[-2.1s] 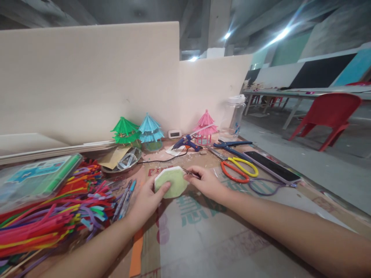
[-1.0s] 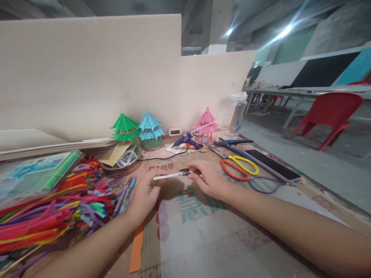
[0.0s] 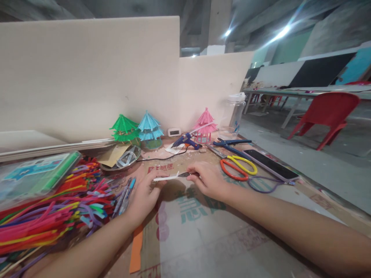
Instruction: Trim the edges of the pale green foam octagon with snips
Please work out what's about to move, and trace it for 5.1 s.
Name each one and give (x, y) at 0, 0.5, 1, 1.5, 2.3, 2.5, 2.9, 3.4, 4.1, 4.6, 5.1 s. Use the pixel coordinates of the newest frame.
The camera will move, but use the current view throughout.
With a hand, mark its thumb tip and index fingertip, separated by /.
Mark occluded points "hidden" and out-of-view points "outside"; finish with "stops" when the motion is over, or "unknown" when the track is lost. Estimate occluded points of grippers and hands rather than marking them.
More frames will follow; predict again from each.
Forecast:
small dark metal snips: (186, 175) (185, 176) (185, 178) (186, 178) (186, 179) (186, 174) (185, 185) (186, 172) (182, 175) stops
right hand: (188, 175)/(186, 174) (186, 179)/(185, 174) (184, 181)/(182, 177) (184, 180)/(182, 177) (183, 180)/(182, 179) (187, 177)/(185, 172) (187, 209)/(177, 180) (189, 176)/(183, 169) (184, 179)/(180, 175) (184, 181)/(180, 177) (183, 182)/(179, 177)

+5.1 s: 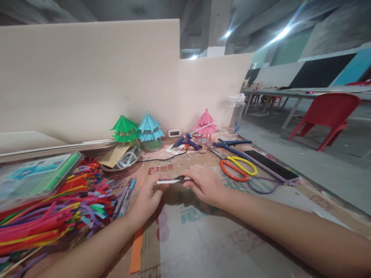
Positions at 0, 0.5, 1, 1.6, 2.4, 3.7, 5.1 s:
small dark metal snips: (182, 178) (182, 179) (182, 178) (183, 175) (182, 173) (182, 171) (180, 176)
right hand: (183, 183)/(179, 178) (184, 183)/(180, 179) (184, 182)/(180, 177) (185, 176)/(180, 175) (185, 173)/(178, 170) (185, 171)/(179, 171) (182, 179)/(176, 177)

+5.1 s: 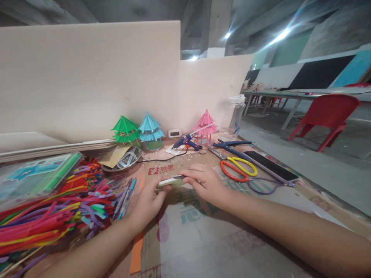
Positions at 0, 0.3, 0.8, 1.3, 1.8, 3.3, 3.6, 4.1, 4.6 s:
pale green foam octagon: (173, 183) (169, 178) (168, 179) (171, 181) (167, 176) stops
small dark metal snips: (181, 177) (192, 169) (192, 168) (190, 168) (185, 172) (186, 173) (185, 172) stops
left hand: (168, 186)/(171, 182) (165, 178)/(166, 173) (167, 177)/(162, 175) (169, 180)/(168, 175) (162, 179)/(164, 175) stops
right hand: (182, 179)/(177, 177) (195, 174)/(185, 170) (185, 173)/(182, 167) (188, 172)/(182, 169) (187, 172)/(181, 171) (187, 174)/(185, 170) stops

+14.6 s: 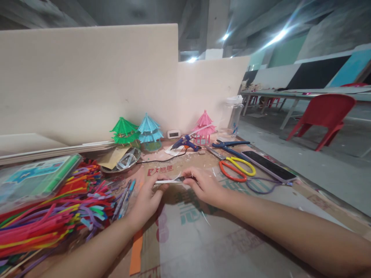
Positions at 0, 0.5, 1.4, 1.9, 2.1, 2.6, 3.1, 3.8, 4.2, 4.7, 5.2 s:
small dark metal snips: (183, 179) (181, 179) (187, 167) (184, 170) (183, 171) (182, 175) (182, 175) (181, 179) stops
left hand: (165, 184)/(168, 183) (164, 183)/(168, 183) (165, 179)/(165, 174) (163, 179)/(163, 175) (162, 179)/(163, 176) (162, 181)/(164, 179) (163, 181)/(164, 179) (164, 183)/(167, 182) stops
right hand: (185, 179)/(181, 179) (184, 180)/(181, 177) (189, 169)/(186, 167) (187, 173)/(184, 169) (187, 174)/(184, 170) (186, 177)/(182, 174) (185, 176)/(182, 175) (184, 180)/(181, 178) stops

